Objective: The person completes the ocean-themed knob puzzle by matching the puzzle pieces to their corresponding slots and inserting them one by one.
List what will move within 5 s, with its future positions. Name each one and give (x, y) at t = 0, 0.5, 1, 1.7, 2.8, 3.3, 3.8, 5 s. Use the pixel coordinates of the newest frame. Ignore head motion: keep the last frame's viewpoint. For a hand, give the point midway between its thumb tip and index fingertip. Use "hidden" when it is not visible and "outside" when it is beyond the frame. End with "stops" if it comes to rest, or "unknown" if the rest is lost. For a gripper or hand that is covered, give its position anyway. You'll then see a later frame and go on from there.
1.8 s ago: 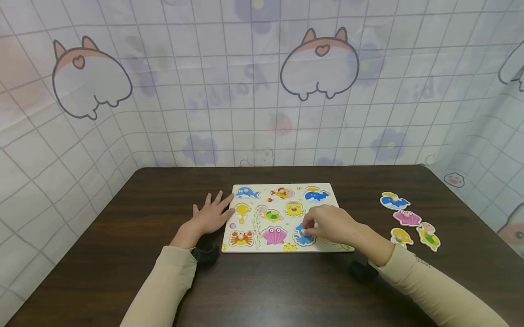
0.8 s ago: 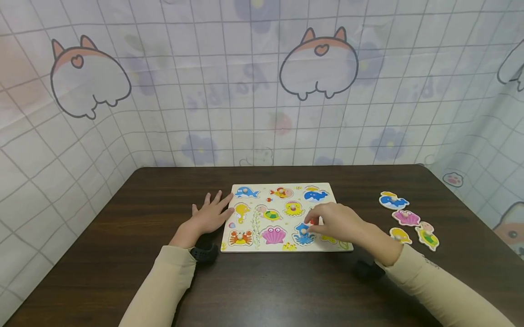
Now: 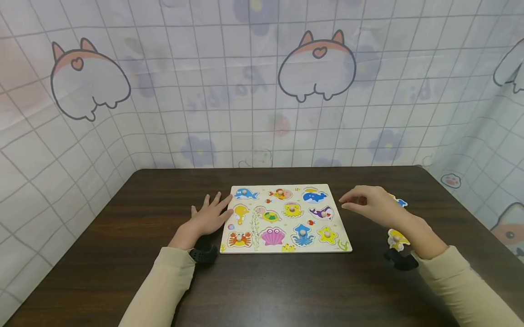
blue whale puzzle piece: (399, 202) (399, 202) (399, 202) (392, 202) (391, 200) (383, 191) (364, 189) (317, 191)
right hand: (339, 204) (364, 192) (381, 191) (388, 198) (388, 199) (380, 190) (360, 187) (318, 188)

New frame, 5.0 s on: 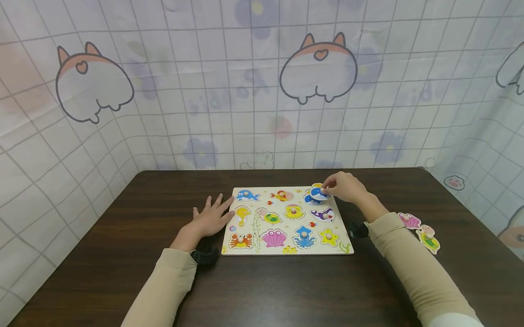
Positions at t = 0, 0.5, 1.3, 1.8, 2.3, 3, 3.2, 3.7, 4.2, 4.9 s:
right hand: (319, 189) (315, 193) (313, 195) (313, 195) (319, 190) (345, 206) (362, 208) (389, 213) (399, 215) (397, 214)

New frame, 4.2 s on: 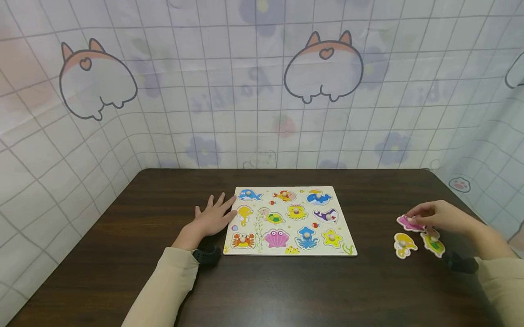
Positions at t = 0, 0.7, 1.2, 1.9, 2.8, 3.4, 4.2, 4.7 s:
pink shell puzzle piece: (412, 223) (411, 219) (397, 207) (357, 203) (301, 214) (280, 229) (276, 238) (276, 238)
right hand: (404, 218) (402, 216) (388, 204) (351, 201) (298, 211) (277, 226) (272, 234) (271, 235)

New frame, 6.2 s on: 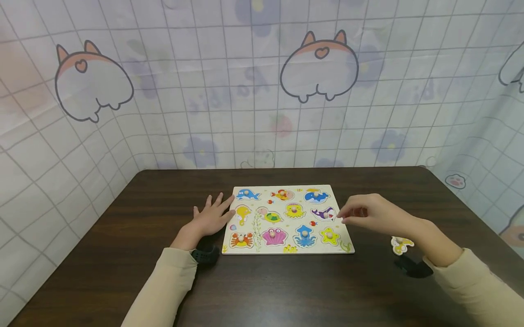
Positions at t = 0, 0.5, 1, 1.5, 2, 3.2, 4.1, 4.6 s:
yellow jellyfish puzzle piece: (400, 243) (400, 243) (400, 241) (400, 240) (385, 226) (300, 210) (255, 212) (245, 215)
right hand: (337, 220) (376, 225) (393, 237) (391, 238) (377, 225) (297, 209) (254, 211) (244, 213)

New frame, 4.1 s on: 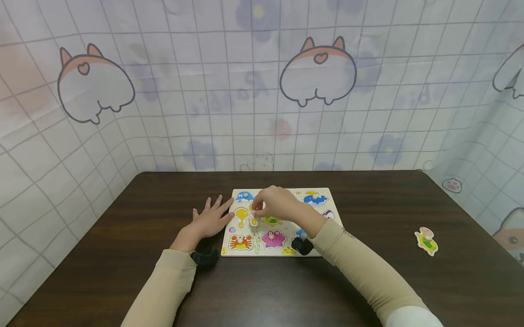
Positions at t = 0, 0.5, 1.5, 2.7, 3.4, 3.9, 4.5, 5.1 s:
yellow jellyfish puzzle piece: (255, 213) (244, 217) stops
right hand: (253, 213) (243, 215) (239, 213) (256, 204) (295, 202) (336, 202) (385, 216) (415, 230)

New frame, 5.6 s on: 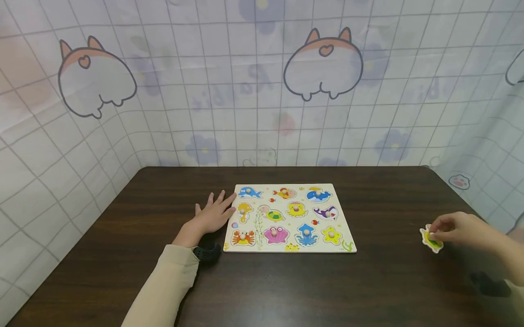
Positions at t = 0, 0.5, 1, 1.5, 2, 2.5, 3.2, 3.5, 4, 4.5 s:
green turtle puzzle piece: (431, 238) (426, 231) (406, 221) (372, 213) (336, 210) (307, 206) (278, 214) (273, 214) stops
right hand: (422, 232) (414, 226) (396, 217) (363, 210) (329, 209) (302, 205) (276, 211) (270, 213) (268, 213) (276, 202)

